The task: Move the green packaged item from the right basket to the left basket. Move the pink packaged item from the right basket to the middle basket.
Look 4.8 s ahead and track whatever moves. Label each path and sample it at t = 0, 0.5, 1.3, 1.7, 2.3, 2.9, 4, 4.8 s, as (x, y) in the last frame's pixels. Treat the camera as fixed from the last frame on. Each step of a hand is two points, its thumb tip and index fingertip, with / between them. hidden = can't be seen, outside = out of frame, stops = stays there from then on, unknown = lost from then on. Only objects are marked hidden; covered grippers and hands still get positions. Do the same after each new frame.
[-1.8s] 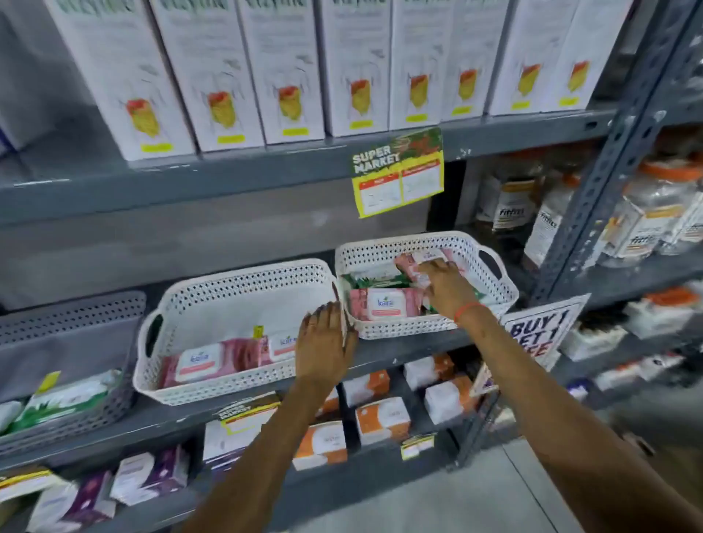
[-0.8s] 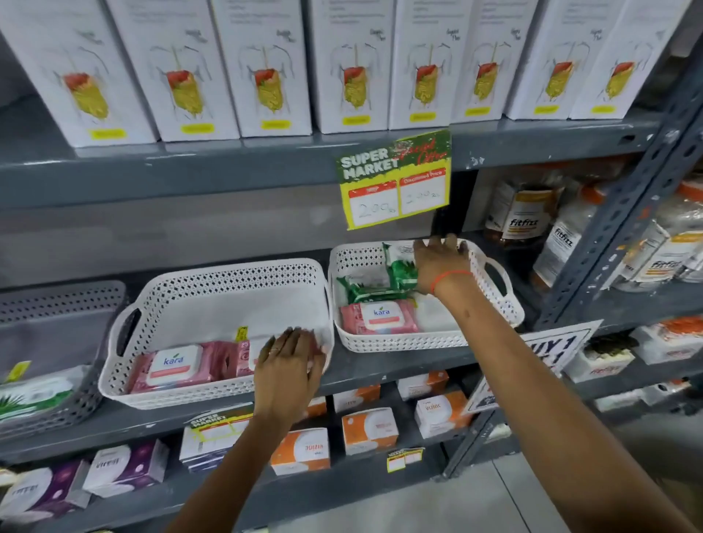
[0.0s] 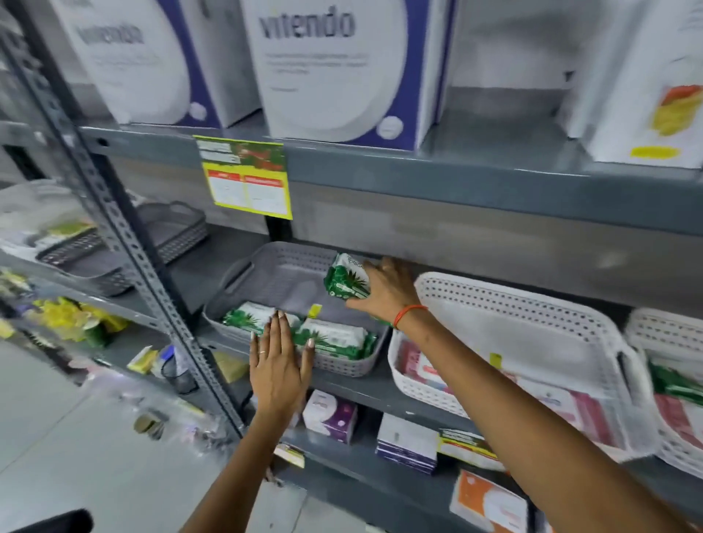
green wipes pack: (347, 278) (255, 303) (269, 303) stops
green wipes pack: (677, 380) (677, 380) (677, 380) (655, 368) (650, 312) (339, 282) (336, 313) (336, 313)
pink Kara wipes pack: (681, 421) (681, 421) (681, 421) (681, 421) (681, 421) (681, 421) (681, 421) (626, 320)
left hand: (311, 338)/(280, 317) (297, 338)/(251, 315) (498, 386)/(466, 350) (570, 404)/(532, 376) (559, 405)/(519, 379) (352, 353)/(320, 328) (515, 401)/(488, 370) (473, 386)/(436, 345)
right hand: (346, 305)/(363, 265) (275, 307)/(260, 292) (504, 312)/(492, 311) (688, 382)/(667, 350) (672, 341)/(688, 294) (368, 302)/(350, 265) (648, 366)/(625, 346) (631, 346)/(659, 304)

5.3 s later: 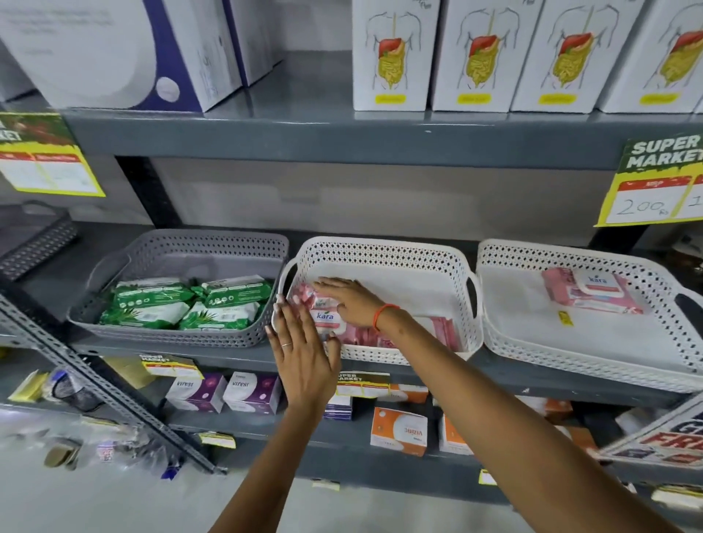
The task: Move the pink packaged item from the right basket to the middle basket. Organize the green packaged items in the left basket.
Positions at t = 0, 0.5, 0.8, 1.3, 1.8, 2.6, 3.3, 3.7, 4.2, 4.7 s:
green wipes pack: (152, 292) (152, 292) (152, 292) (152, 292) (152, 292) (152, 292) (152, 278) (161, 272) (172, 273) (172, 273)
pink Kara wipes pack: (319, 299) (340, 292) stops
pink Kara wipes pack: (592, 289) (592, 289) (604, 290) (548, 285) (401, 289) (428, 299) stops
left hand: (331, 332)/(300, 299) (423, 330)/(413, 326) (428, 335)/(417, 334) (429, 334)/(416, 333) (369, 334)/(349, 303) (203, 318)/(186, 299) (163, 319)/(129, 302) stops
right hand: (340, 302)/(316, 283) (486, 264)/(468, 260) (566, 293)/(570, 264) (556, 301)/(559, 273) (412, 315)/(399, 269) (240, 262)/(234, 261) (160, 289)/(161, 259) (167, 288)/(170, 258) (164, 281)/(185, 266) (237, 289)/(223, 261)

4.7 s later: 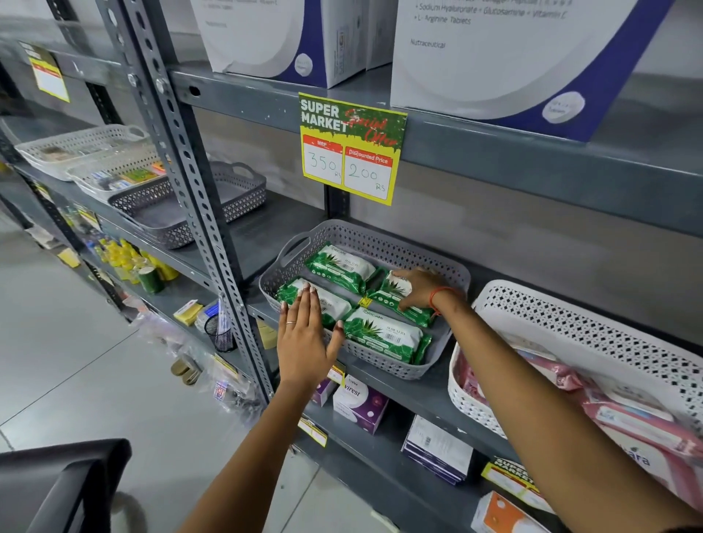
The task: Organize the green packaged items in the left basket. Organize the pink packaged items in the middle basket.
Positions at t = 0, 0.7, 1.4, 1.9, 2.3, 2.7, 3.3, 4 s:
pink Kara wipes pack: (538, 363) (538, 363) (516, 334) (520, 341) stops
pink Kara wipes pack: (626, 407) (626, 407) (626, 407) (616, 404) (609, 382) (615, 385) (634, 393) (634, 393)
left hand: (340, 320)/(312, 290) (373, 331)/(345, 306) (521, 387)/(481, 327) (558, 413)/(524, 345) (597, 436)/(545, 363) (581, 404)/(557, 350) (555, 381)/(551, 342) (353, 289)/(355, 264)
right hand: (400, 306)/(391, 272) (421, 293)/(428, 268) (513, 359)/(516, 316) (617, 409)/(609, 370) (628, 419)/(622, 365) (613, 397)/(642, 350) (586, 403)/(616, 377) (372, 305)/(395, 279)

